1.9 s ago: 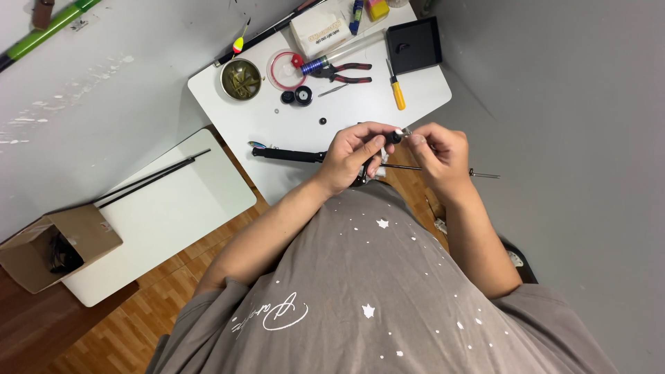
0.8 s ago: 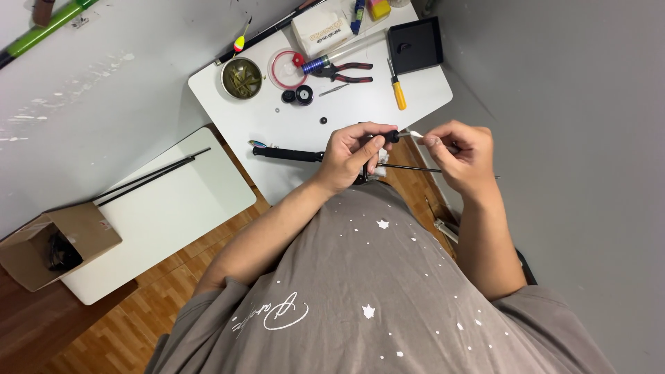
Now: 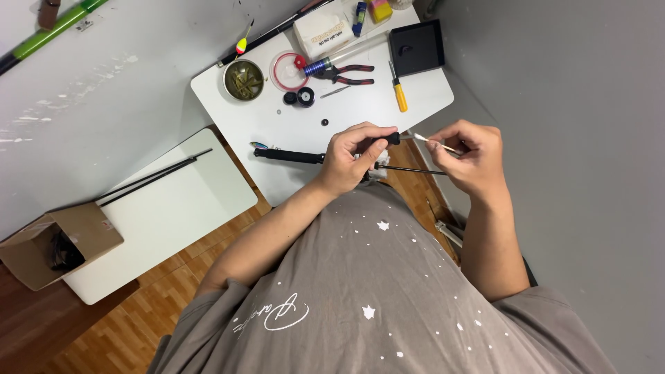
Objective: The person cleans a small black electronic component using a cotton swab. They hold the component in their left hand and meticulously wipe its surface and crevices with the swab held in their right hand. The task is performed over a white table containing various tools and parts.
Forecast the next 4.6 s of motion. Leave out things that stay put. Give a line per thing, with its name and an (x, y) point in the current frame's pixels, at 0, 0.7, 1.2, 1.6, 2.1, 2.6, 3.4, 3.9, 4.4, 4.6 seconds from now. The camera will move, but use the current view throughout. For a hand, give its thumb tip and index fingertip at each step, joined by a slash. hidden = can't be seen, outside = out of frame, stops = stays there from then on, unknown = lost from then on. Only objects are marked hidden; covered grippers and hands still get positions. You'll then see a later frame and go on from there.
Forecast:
cotton swab with wooden stick: (436, 144) (414, 136) (406, 142) (408, 144) (411, 144) (411, 148) (408, 139) (417, 131) (425, 130) (436, 126)
left hand: (385, 142)/(396, 132) (382, 139)/(388, 126) (375, 135)/(382, 124) (372, 134)/(382, 126) (377, 140)/(391, 136) (379, 145)/(394, 150) (381, 141)/(385, 127) (379, 138)/(376, 129) (386, 146)/(374, 140) (386, 145)/(382, 140)
right hand: (431, 142)/(436, 143) (413, 135)/(418, 137) (402, 141)/(413, 146) (405, 141)/(415, 148) (410, 148)/(411, 142) (412, 152)/(412, 143) (407, 140)/(410, 138) (417, 130)/(417, 128) (397, 137)/(415, 141) (404, 131)/(425, 136)

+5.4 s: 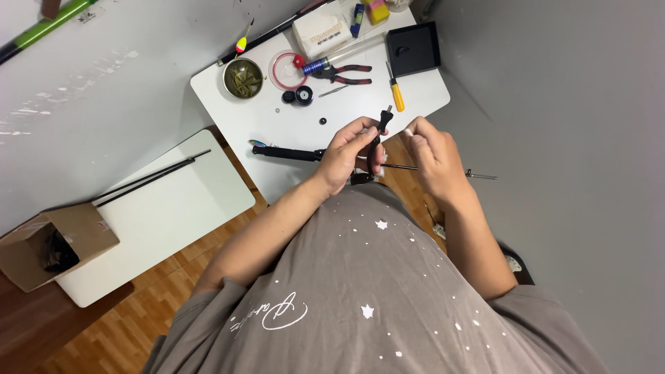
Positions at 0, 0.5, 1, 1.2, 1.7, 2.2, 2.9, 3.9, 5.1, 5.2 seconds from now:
black fishing reel crank handle: (374, 143) (370, 143) (370, 145) (370, 144) (371, 143) (371, 141) (368, 138) (372, 144) (370, 157) (370, 161)
cotton swab with wooden stick: (410, 134) (390, 138) (389, 148) (390, 145) (395, 150) (394, 145) (386, 151) (401, 147) (395, 151) (393, 157)
right hand: (415, 137)/(411, 146) (388, 143)/(393, 139) (390, 150)/(392, 147) (392, 147)/(392, 144) (391, 150)/(395, 150) (389, 145)/(396, 141) (380, 151)/(389, 148) (394, 145)/(399, 144) (390, 151)/(392, 151) (388, 157)/(392, 156)

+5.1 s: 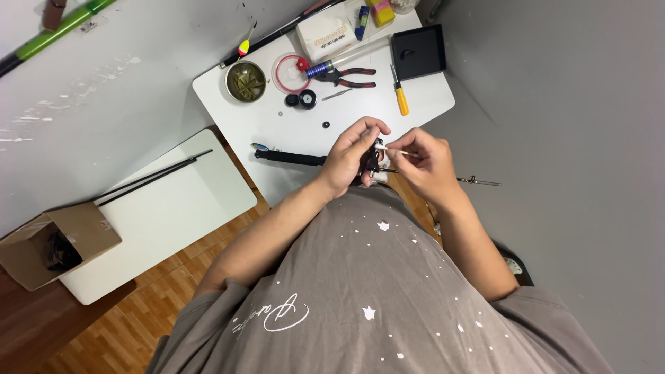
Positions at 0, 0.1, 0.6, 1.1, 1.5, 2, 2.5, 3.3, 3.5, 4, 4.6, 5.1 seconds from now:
left hand: (373, 127)/(386, 134) (375, 131)/(387, 136) (376, 133)/(389, 145) (378, 134)/(388, 142) (379, 135)/(392, 137) (373, 129)/(385, 131) (374, 128)/(387, 135) (377, 157)/(395, 131) (379, 159)/(395, 135) (379, 155)/(393, 140) (370, 140)/(386, 139) (372, 138)/(382, 140)

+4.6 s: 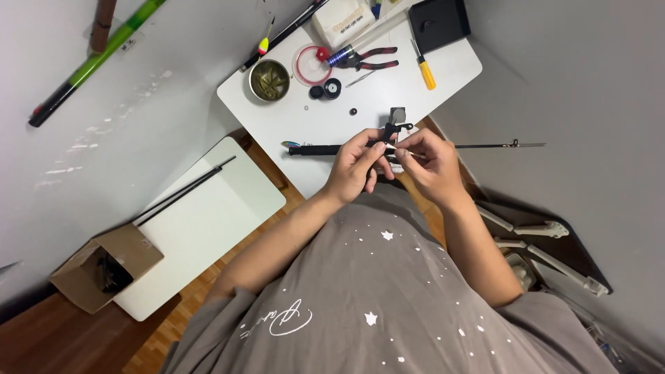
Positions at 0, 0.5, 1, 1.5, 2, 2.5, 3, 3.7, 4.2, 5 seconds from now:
black fishing reel crank handle: (378, 154) (380, 155) (392, 153) (399, 157) (396, 157) stops
cotton swab with wooden stick: (405, 152) (406, 146) (413, 141) stops
left hand: (380, 143)/(395, 139) (381, 140)/(391, 141) (387, 136)/(395, 133) (403, 146)/(397, 140) (408, 149)/(392, 136) (402, 145)/(399, 133) (392, 142)/(399, 130) stops
right hand: (400, 151)/(403, 148) (401, 144)/(402, 142) (411, 142)/(411, 139) (412, 140)/(413, 139) (412, 142)/(412, 138) (412, 142)/(413, 139) (411, 144)/(411, 144) (413, 139)/(413, 139) (415, 141)/(416, 141) (414, 142)/(418, 143)

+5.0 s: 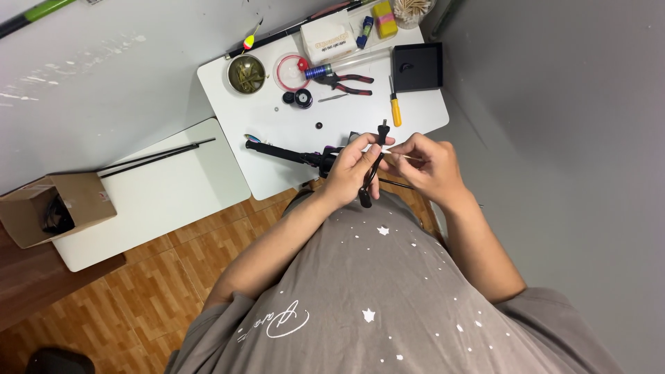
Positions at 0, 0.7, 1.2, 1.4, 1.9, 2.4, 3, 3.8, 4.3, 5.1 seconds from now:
left hand: (375, 146)/(391, 144) (377, 147)/(395, 145) (378, 145)/(393, 141) (376, 144)/(392, 141) (372, 143)/(386, 138) (374, 142)/(388, 134) (379, 148)/(389, 139) (391, 157)/(379, 138) (384, 150)/(377, 139) (386, 154)/(375, 118)

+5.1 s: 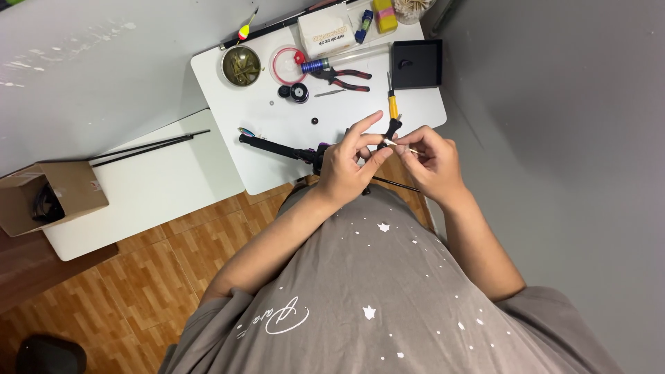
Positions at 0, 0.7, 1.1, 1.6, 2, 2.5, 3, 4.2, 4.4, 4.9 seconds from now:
cotton swab with wooden stick: (405, 149) (404, 148) (405, 149) (403, 148) (406, 147) (403, 146) (403, 145) (425, 117) (423, 119) (419, 133)
left hand: (388, 151)/(378, 114) (392, 155)/(374, 112) (389, 152)/(378, 116) (387, 151)/(381, 115) (378, 146)/(381, 120) (384, 155)/(388, 127) (381, 150)/(391, 131) (377, 144)/(383, 135) stops
right hand: (401, 146)/(403, 145) (398, 146)/(402, 146) (400, 149)/(403, 147) (398, 148)/(400, 147) (401, 145)/(404, 143) (400, 145)/(401, 142) (400, 144)/(400, 140) (425, 119)/(419, 113) (418, 121)/(413, 115) (402, 129)/(400, 131)

